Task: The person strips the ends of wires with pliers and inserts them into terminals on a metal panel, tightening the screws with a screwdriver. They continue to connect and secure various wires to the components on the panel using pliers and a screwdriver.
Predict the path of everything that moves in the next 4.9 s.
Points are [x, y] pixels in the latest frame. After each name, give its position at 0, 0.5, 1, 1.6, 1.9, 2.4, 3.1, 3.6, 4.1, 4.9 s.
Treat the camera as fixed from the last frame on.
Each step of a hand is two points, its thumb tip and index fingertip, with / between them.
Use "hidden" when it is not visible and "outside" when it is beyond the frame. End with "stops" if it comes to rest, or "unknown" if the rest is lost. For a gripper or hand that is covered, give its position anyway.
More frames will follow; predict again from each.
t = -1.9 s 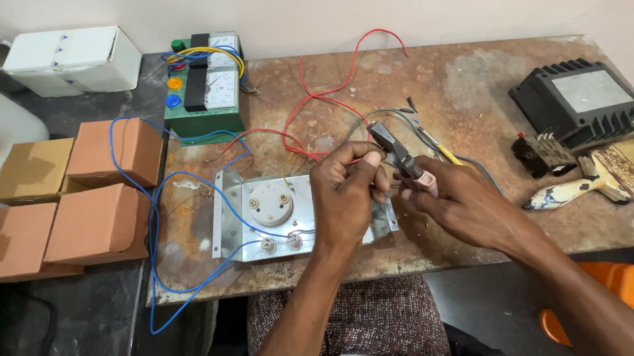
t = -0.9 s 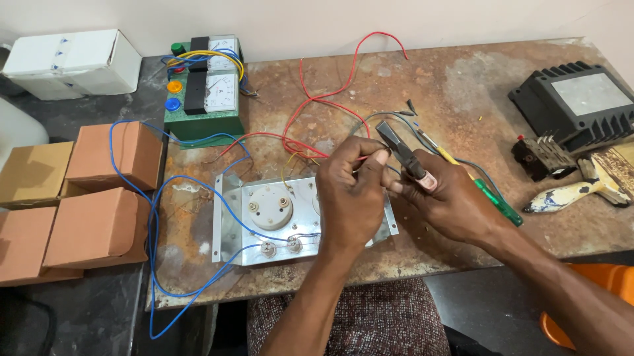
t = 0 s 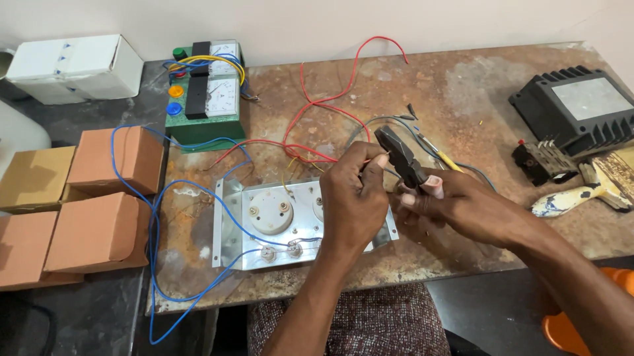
pink-handled pliers: [419, 180] [420, 179] [422, 189] [422, 184] [423, 183] [437, 172] [429, 177] [427, 177] [437, 183] [420, 176]
red wire: [297, 147] [300, 147] [303, 135] [303, 138] [303, 139] [301, 134] [291, 136] [286, 137] [278, 135] [271, 139]
left hand: [380, 158]/[384, 156] [380, 157]/[383, 157] [385, 160]/[388, 164] [387, 160]/[393, 165] [386, 159]/[394, 162] [380, 155]/[385, 162] [361, 159]/[355, 160] [356, 162]/[348, 164] [345, 167]/[342, 169] [342, 171]/[338, 169]
right hand: [402, 199]/[412, 218] [401, 195]/[409, 199] [403, 205]/[429, 231] [402, 201]/[413, 225] [399, 198]/[423, 224] [426, 187]/[422, 209] [425, 195]/[429, 167] [423, 187]/[432, 161] [426, 208]/[439, 210] [445, 186]/[443, 161]

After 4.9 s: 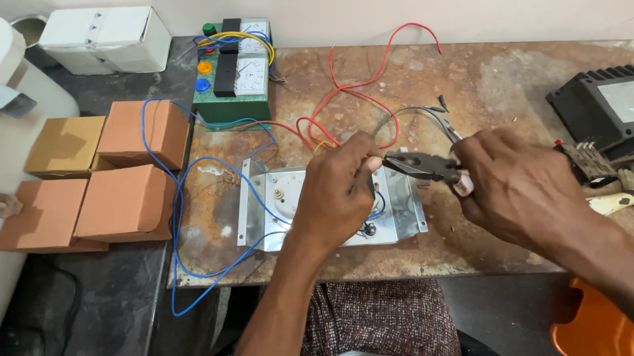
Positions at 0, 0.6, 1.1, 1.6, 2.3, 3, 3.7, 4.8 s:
pink-handled pliers: [451, 172] [460, 160] [441, 166] [451, 196] [442, 169] [456, 173] [451, 203] [444, 191]
red wire: [303, 124] [294, 127] [292, 132] [290, 132] [286, 136] [285, 138] [282, 135] [284, 145]
left hand: [374, 161]/[371, 160] [364, 158]/[364, 158] [367, 160]/[362, 162] [357, 175]/[367, 167] [358, 161]/[358, 166] [358, 162]/[356, 169] [363, 173]/[365, 175] [354, 178]/[360, 172]
right hand: [477, 184]/[477, 158] [451, 178]/[455, 141] [461, 176]/[458, 135] [451, 221]/[459, 230] [467, 183]/[457, 135] [463, 194]/[454, 158] [441, 223]/[445, 232] [445, 211]/[463, 207]

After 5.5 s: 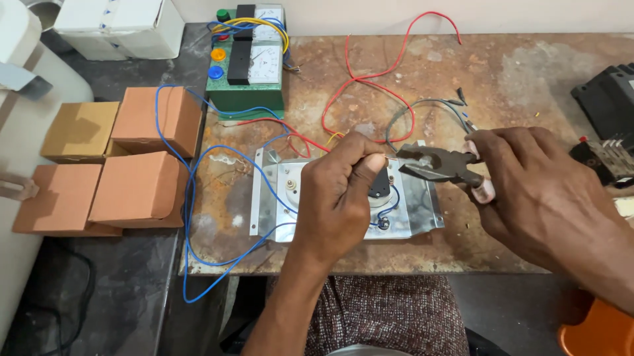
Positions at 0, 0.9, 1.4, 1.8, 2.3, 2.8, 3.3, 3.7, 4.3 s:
pink-handled pliers: [468, 169] [471, 172] [464, 200] [480, 178] [468, 187] [508, 164] [461, 172] [456, 174] [456, 174]
red wire: [298, 135] [300, 136] [299, 135] [300, 139] [303, 136] [303, 139] [306, 149] [313, 148] [314, 151]
left hand: [380, 154]/[381, 164] [381, 154]/[382, 164] [382, 162]/[381, 164] [380, 157]/[381, 165] [387, 161]/[386, 163] [381, 156]/[383, 161] [389, 169]/[386, 169] [396, 178]/[391, 181] [400, 193]/[399, 199]
right hand: [491, 190]/[485, 134] [480, 188]/[481, 138] [466, 228]/[459, 221] [478, 200]/[485, 163] [481, 204]/[498, 190] [498, 176]/[502, 181] [458, 182]/[479, 169] [460, 182]/[477, 150] [426, 188]/[417, 214]

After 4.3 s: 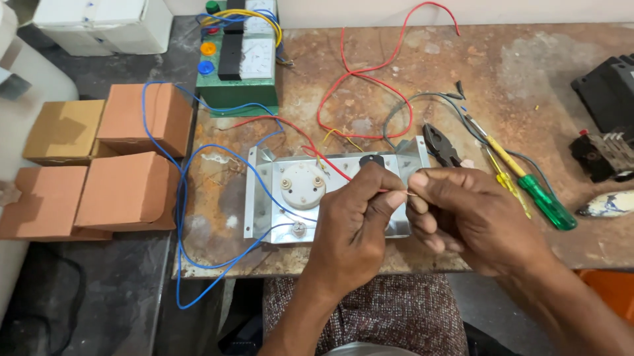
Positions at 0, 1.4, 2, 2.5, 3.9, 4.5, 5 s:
red wire: [311, 148] [278, 155] [275, 160] [271, 162] stops
small yellow screwdriver: [503, 178] [505, 179] [494, 167] [453, 189] [399, 202] [400, 206] [391, 209]
left hand: [401, 191]/[400, 197] [341, 205]/[342, 194] [334, 233]/[342, 210] [330, 229]/[336, 220] [337, 233]/[338, 218] stops
right hand: [427, 185]/[417, 211] [513, 190]/[524, 188] [497, 187]/[503, 161] [463, 183]/[489, 147] [400, 202]/[420, 161] [404, 208]/[418, 161] [395, 214]/[397, 174]

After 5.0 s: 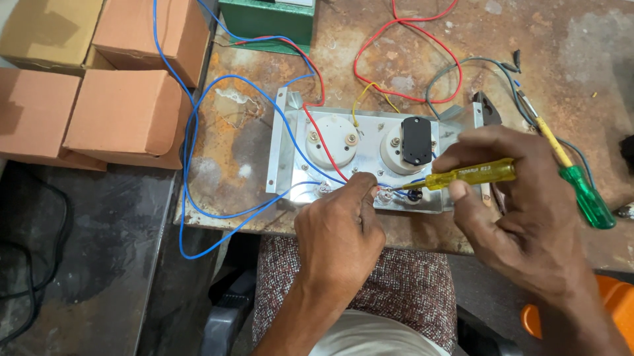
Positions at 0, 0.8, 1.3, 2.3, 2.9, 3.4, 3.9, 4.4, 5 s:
small yellow screwdriver: [453, 178] [441, 173] [439, 177] [440, 173] [444, 169] [441, 172] [449, 170] [447, 173] [447, 177]
left hand: [367, 197]/[373, 181] [370, 193]/[374, 182] [370, 188]/[371, 180] [372, 191]/[374, 181] [372, 191]/[375, 180] [375, 191]/[371, 176] [379, 212]/[373, 183] [382, 221]/[376, 205] [385, 218]/[377, 199]
right hand: [456, 184]/[474, 139] [432, 195]/[446, 150] [435, 193]/[441, 149] [427, 188]/[436, 144] [430, 185]/[444, 144] [425, 186]/[441, 151] [424, 182]/[445, 148] [430, 189]/[441, 147] [433, 196]/[443, 151]

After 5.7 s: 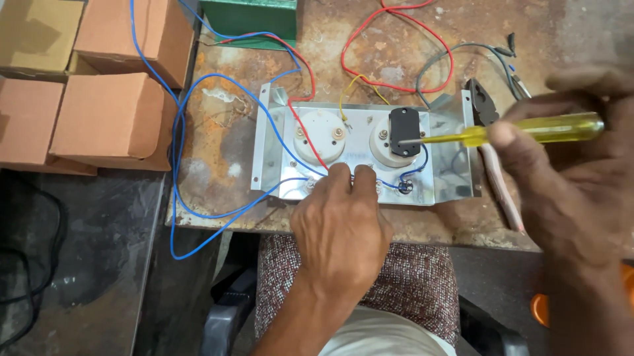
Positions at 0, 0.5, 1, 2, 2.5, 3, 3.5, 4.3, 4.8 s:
small yellow screwdriver: [500, 133] [458, 152] [438, 149] [436, 147] [526, 162] [461, 169] [457, 166] [430, 167] [430, 166]
left hand: [370, 208]/[364, 192] [366, 205]/[369, 180] [365, 203]/[373, 178] [367, 198]/[371, 171] [361, 199]/[373, 175] [367, 207]/[382, 174] [370, 208]/[384, 177] [373, 203]/[386, 177] [366, 207]/[366, 175]
right hand: [493, 125]/[545, 92] [455, 152]/[492, 144] [429, 147]/[464, 147] [426, 145]/[462, 147] [551, 140]/[541, 160] [461, 149]/[482, 154] [451, 149]/[474, 151] [416, 184]/[426, 142] [420, 182]/[428, 143]

